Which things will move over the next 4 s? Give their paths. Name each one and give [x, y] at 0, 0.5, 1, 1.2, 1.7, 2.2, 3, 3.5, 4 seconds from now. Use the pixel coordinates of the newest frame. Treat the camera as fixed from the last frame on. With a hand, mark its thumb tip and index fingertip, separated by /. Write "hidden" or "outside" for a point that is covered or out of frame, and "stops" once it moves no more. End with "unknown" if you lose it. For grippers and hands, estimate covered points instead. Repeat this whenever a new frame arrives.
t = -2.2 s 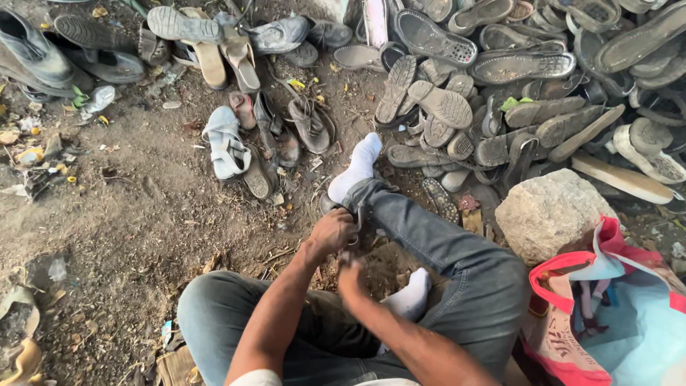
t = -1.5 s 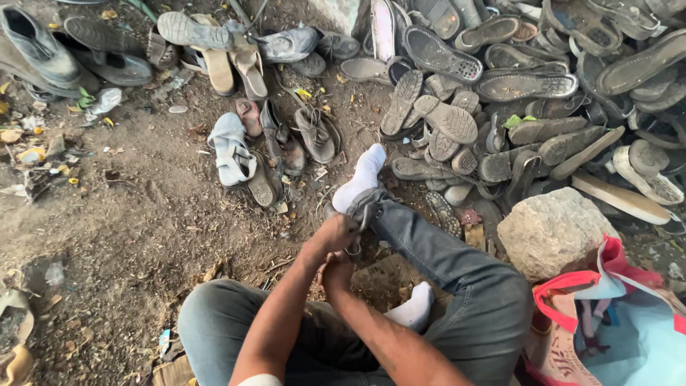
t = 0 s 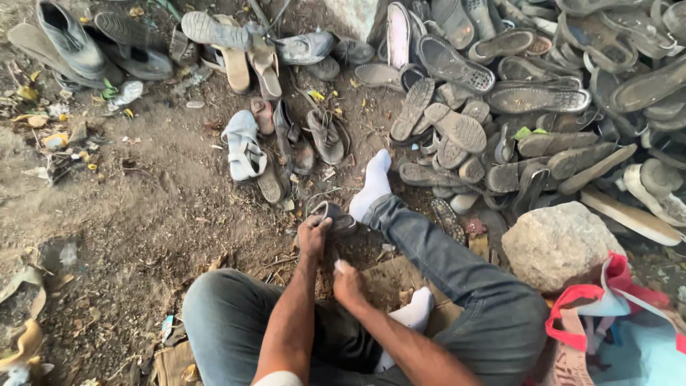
dark worn shoe: [333, 220] [324, 231] [333, 231] [333, 233] [331, 234] [340, 238] [335, 239] [329, 235] [337, 242]
pink-handled knife: [339, 266] [345, 255] [352, 244] [350, 244] [345, 270] [343, 297] [340, 230] [341, 257] hidden
left hand: [330, 223]/[328, 221] [343, 223]/[335, 219] [340, 245]/[338, 237] [340, 243]/[338, 237] [336, 245]/[335, 238] [344, 237]/[343, 232] [326, 240]/[312, 230] [323, 251]/[311, 237] [325, 269]/[318, 255]
right hand: [337, 269]/[337, 265] [358, 255]/[354, 248] [354, 251]/[353, 247] [353, 254]/[352, 249] [344, 278]/[343, 277] [340, 294]/[341, 293] [349, 237]/[346, 233] [344, 257]/[344, 257] [357, 275]/[358, 275]

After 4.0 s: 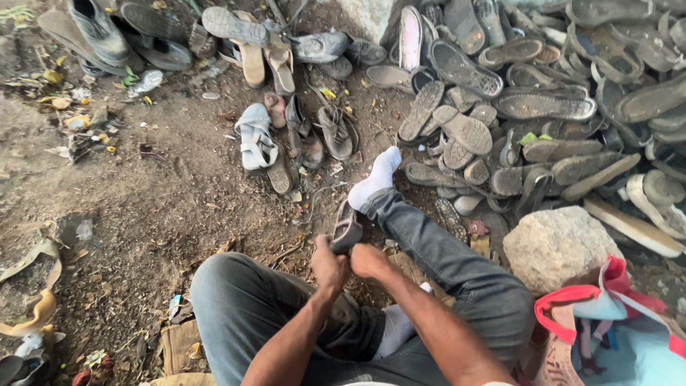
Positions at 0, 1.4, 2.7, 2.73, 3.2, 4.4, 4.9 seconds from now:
dark worn shoe: [345, 228] [340, 220] [484, 169] [466, 185] hidden hidden hidden
pink-handled knife: hidden [357, 238] [511, 175] [486, 191] [359, 246] [361, 255] [361, 255]
pale blue strapped sandal: [256, 137] [256, 137] [259, 133] [258, 133] [257, 140] [321, 268] [433, 226]
left hand: [332, 253]/[326, 239] [347, 226]/[332, 218] [272, 167]/[252, 152] [274, 167]/[253, 148] [244, 155]/[247, 147] [226, 179]/[215, 178] [107, 198]/[95, 191]
right hand: [363, 261]/[363, 262] [366, 254]/[363, 246] [494, 163]/[474, 166] [478, 170]/[457, 174] [361, 267]/[371, 265] [360, 329]/[352, 331] [453, 242]/[445, 241]

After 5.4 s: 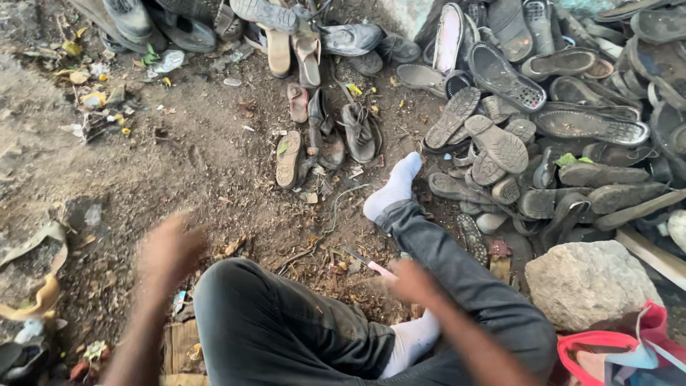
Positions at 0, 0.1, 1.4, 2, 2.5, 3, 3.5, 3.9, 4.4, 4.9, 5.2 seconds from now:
pink-handled knife: [375, 267] [378, 268] [384, 247] [344, 215] [351, 231] [345, 245] [352, 275] [375, 281] [386, 283] [386, 279] [379, 288]
brown sandal with tan sole: [288, 159] [288, 159] [324, 207] [334, 217] [347, 219] [344, 216] [349, 229] [376, 252] [391, 248] stops
left hand: [203, 233]/[187, 214] [286, 187]/[274, 183] [330, 222]/[330, 215] [338, 227]/[342, 225] [341, 226]/[343, 221] [341, 221]/[343, 219] [356, 237]/[359, 235] [378, 247]/[383, 248] [390, 238]/[395, 238] [396, 233]/[401, 236] [395, 231]/[400, 235]
right hand: [394, 273]/[397, 267] [383, 283]/[385, 274] [391, 265]/[389, 258] [355, 233]/[352, 220] [357, 253]/[355, 243] [346, 254]/[344, 245] [349, 280]/[349, 271] [373, 304]/[374, 299] [383, 298]/[385, 296] [381, 288]/[381, 283] [375, 293]/[373, 291]

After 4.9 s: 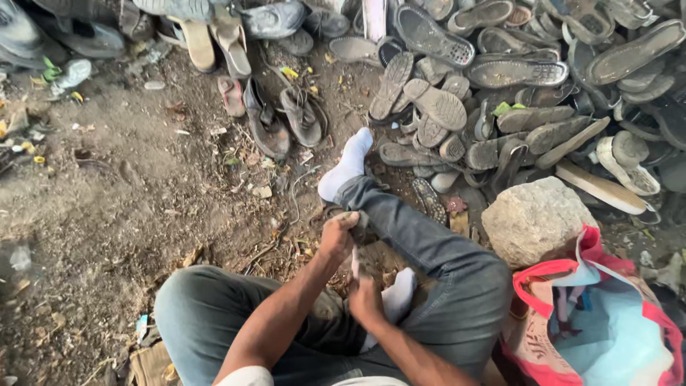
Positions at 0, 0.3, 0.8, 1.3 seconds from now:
brown sandal with tan sole: [348, 223] [347, 227] [352, 224] [316, 228]
left hand: [357, 216]/[362, 218] [356, 213]/[361, 217] [351, 245]/[352, 233] [342, 245]/[340, 234]
right hand: [353, 272]/[352, 267] [348, 277]/[346, 276] [347, 259]/[349, 249] [350, 258]/[347, 245]

